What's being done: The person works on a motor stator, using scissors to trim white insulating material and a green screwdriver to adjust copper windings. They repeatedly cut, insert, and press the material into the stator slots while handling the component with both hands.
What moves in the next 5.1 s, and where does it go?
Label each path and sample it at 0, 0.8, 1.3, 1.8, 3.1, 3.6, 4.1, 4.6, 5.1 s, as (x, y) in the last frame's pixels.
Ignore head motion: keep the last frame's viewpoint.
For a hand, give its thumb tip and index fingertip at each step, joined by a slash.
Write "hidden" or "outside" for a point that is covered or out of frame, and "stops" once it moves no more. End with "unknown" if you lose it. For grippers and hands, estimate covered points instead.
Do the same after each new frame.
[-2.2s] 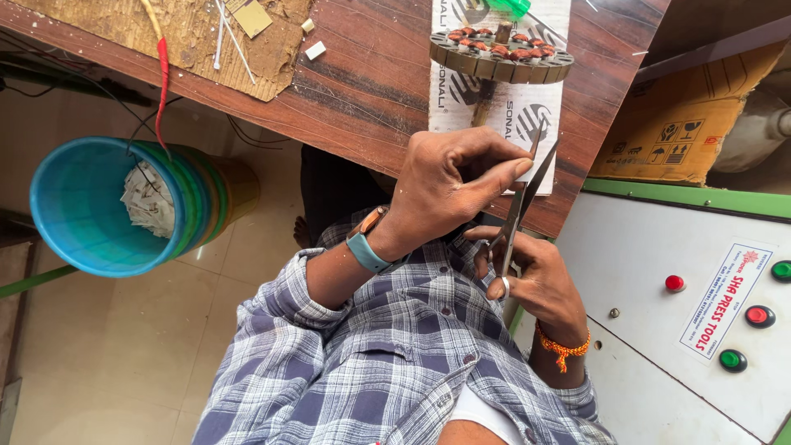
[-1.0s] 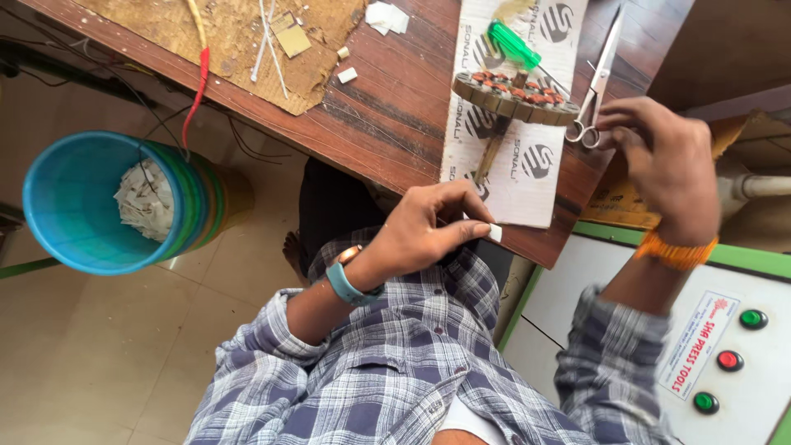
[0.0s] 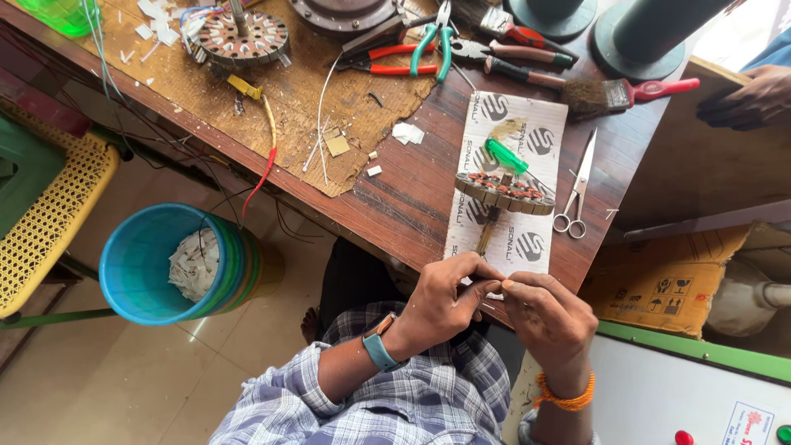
motor stator with copper windings and shaft: (504, 193) (504, 193) (504, 193) (504, 193) (504, 193) (504, 193) (507, 206) (510, 211) (510, 205)
small white insulation piece: (498, 292) (524, 288) hidden hidden (502, 333) (545, 335) (582, 336) (566, 257) (515, 237)
left hand: (494, 285)/(497, 279) (518, 292)/(521, 280) (503, 293)/(507, 282) (520, 311)/(515, 306) (497, 336)/(510, 317) (509, 312)/(517, 291) (495, 220)/(530, 179) (507, 222)/(531, 190) (510, 222)/(521, 186)
right hand: (506, 287)/(510, 280) (531, 289)/(537, 278) (514, 286)/(524, 282) (521, 308)/(539, 308) (513, 325)/(511, 325) (535, 314)/(524, 309) (583, 342)/(584, 336) (565, 252)/(578, 257) (519, 238)/(527, 238)

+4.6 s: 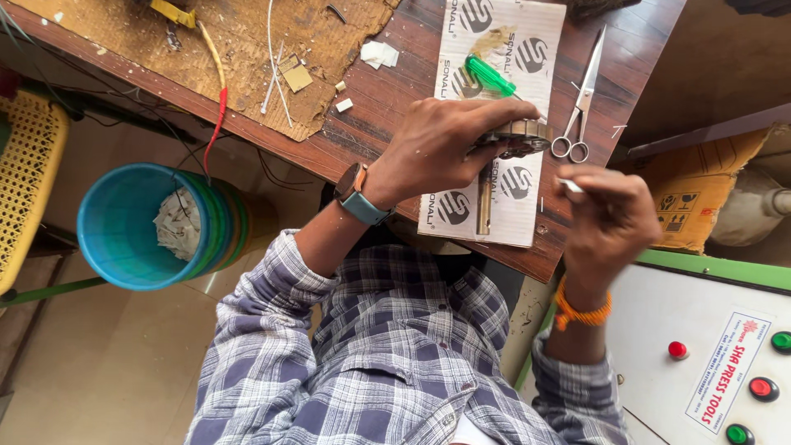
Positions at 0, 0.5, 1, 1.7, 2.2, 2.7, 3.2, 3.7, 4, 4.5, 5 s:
motor stator with copper windings and shaft: (504, 136) (503, 124) (493, 125) (512, 123) (482, 125) (478, 133) (496, 136) (511, 146) (512, 145) (500, 146) (494, 150)
small white insulation piece: (570, 185) (511, 168) (510, 175) (511, 164) (508, 163) (496, 171) (509, 177) (541, 180) (547, 164) (526, 163) (526, 160)
left hand: (501, 149)/(530, 107) (505, 150)/(518, 103) (503, 144)/(528, 109) (464, 143)/(499, 121) (483, 161)/(480, 97) (469, 149)/(475, 122) (487, 157)/(486, 123) (505, 166)/(506, 124) (507, 166)/(508, 125) (512, 167)/(506, 129) (509, 169)/(512, 123)
right hand: (569, 180)/(584, 184) (515, 167)/(525, 167) (518, 172)/(525, 173) (511, 164)/(518, 160) (516, 156)/(524, 159) (502, 167)/(509, 172) (519, 172)/(524, 173) (549, 168)/(559, 179) (545, 168)/(566, 165) (535, 163)/(540, 160) (525, 164)/(532, 165)

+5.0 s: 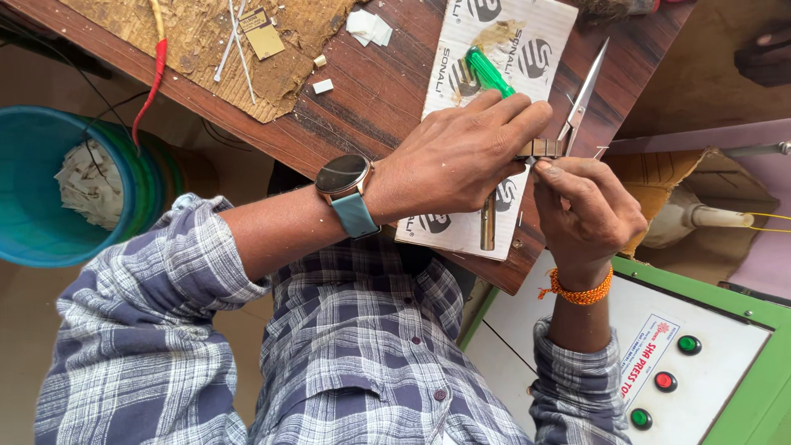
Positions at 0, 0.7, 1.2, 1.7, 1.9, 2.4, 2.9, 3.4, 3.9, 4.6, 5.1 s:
motor stator with copper windings and shaft: (519, 151) (523, 158) (522, 149) (520, 160) (514, 173) (486, 186) (491, 189) (488, 180) (494, 180) (491, 186) (487, 178)
left hand: (521, 169)/(537, 118) (501, 165)/(537, 134) (511, 167)/(536, 130) (508, 177)/(531, 142) (497, 193)/(526, 151) (489, 211)/(481, 163) (490, 215)/(490, 169) (485, 218)/(493, 172) (481, 216)/(491, 175) (476, 219)/(513, 187) (481, 208)/(517, 180)
right hand: (538, 164)/(549, 168) (529, 169)/(528, 165) (540, 165)/(531, 157) (525, 176)/(535, 172) (516, 186)/(561, 154) (479, 198)/(505, 156) (491, 194)/(508, 164) (492, 204)/(516, 172) (499, 196)/(513, 188) (521, 224)/(533, 158) (517, 214)/(521, 159)

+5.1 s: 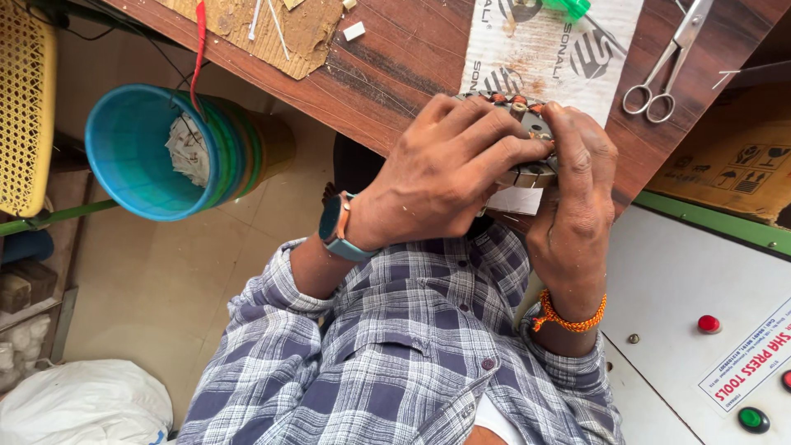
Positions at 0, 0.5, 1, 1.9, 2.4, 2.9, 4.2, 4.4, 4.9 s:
motor stator with copper windings and shaft: (513, 138) (518, 145) (514, 146) (521, 154) (521, 147) (510, 143) (552, 136) (550, 137) (541, 140)
green-handled screwdriver: (573, 9) (573, 9) outside (696, 249) (674, 240) (639, 231) (674, 232) (646, 220) (620, 224)
left hand: (506, 173)/(544, 141) (501, 188)/(523, 127) (504, 188)/(510, 145) (531, 193)/(525, 161) (534, 196)/(526, 157) (531, 193)/(547, 150) (539, 182)/(585, 136) (538, 179)/(580, 133) (542, 164)/(573, 136)
right hand: (553, 178)/(552, 115) (624, 72)/(615, 42) (627, 15)/outside (684, 259)/(752, 232) (640, 241)/(720, 226) (596, 215)/(654, 210) (637, 241)/(681, 220) (617, 226)/(659, 211) (586, 216)/(615, 203)

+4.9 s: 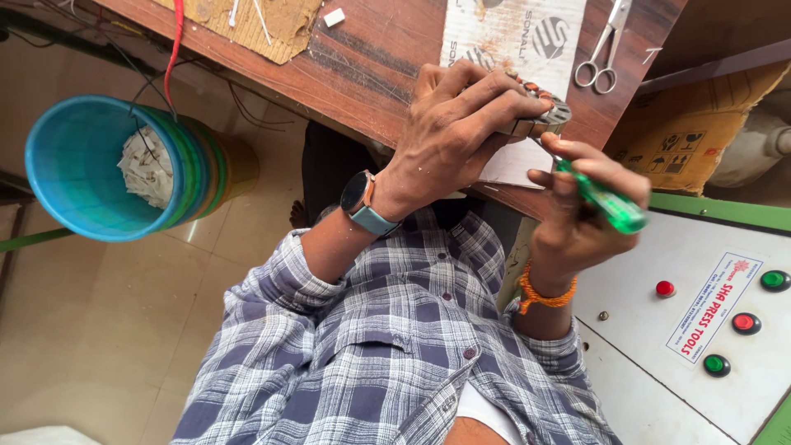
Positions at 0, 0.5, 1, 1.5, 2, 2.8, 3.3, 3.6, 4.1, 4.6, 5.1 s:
motor stator with copper windings and shaft: (519, 109) (516, 115) (511, 118) (523, 106) (530, 110) (531, 108) (533, 114) (530, 118) (535, 118) (535, 122) (545, 120)
green-handled screwdriver: (593, 193) (619, 216) (586, 216) (594, 233) (657, 191) (643, 153) (651, 146) (615, 163) (654, 159) (657, 189) (643, 202)
left hand: (520, 133)/(548, 101) (494, 142)/(523, 96) (503, 143)/(527, 109) (527, 143)/(549, 102) (520, 154)/(538, 115) (515, 154)/(554, 114) (512, 154)/(559, 113) (511, 157)/(556, 117) (517, 163)/(556, 105) (534, 173)/(564, 99) (536, 167)/(566, 114)
right hand: (566, 174)/(590, 163) (597, 209)/(630, 193) (560, 199)/(593, 194) (563, 201)/(604, 203) (625, 170)/(666, 165) (593, 138)/(632, 122) (598, 133)/(643, 102) (571, 148)/(600, 130) (608, 144)/(638, 138) (616, 176)/(649, 165) (594, 181)/(626, 161)

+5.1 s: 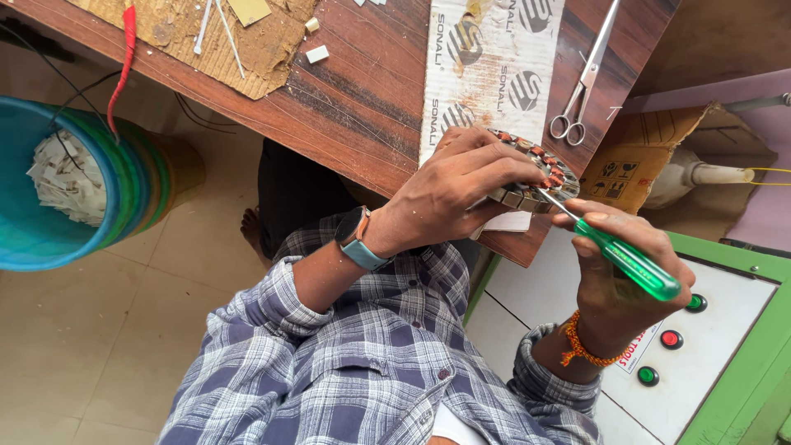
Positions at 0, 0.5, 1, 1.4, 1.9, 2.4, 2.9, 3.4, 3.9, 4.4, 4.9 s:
motor stator with copper windings and shaft: (524, 171) (533, 182) (532, 190) (530, 138) (529, 149) (525, 147) (537, 153) (525, 149) (525, 149) (457, 112) (491, 183)
green-handled screwdriver: (614, 251) (588, 262) (719, 301) (688, 242) (658, 187) (655, 202) (667, 198) (635, 225) (685, 122) (491, 82) (491, 82)
left hand: (515, 211)/(545, 168) (519, 210)/(547, 180) (516, 205)/(543, 174) (526, 157)/(537, 114) (527, 171)/(548, 122) (524, 170)/(556, 122) (528, 176)/(561, 131) (530, 168)/(551, 129) (514, 167)/(530, 126) (424, 74)/(441, 88) (395, 56)/(378, 17)
right hand: (573, 231)/(597, 212) (558, 222)/(571, 204) (682, 286)/(669, 252) (664, 247)/(646, 216) (637, 181)/(632, 156) (630, 198)/(629, 172) (636, 198)/(644, 165) (598, 201)/(609, 183) (646, 122)/(642, 109) (541, 170)/(567, 122) (518, 157)/(524, 152)

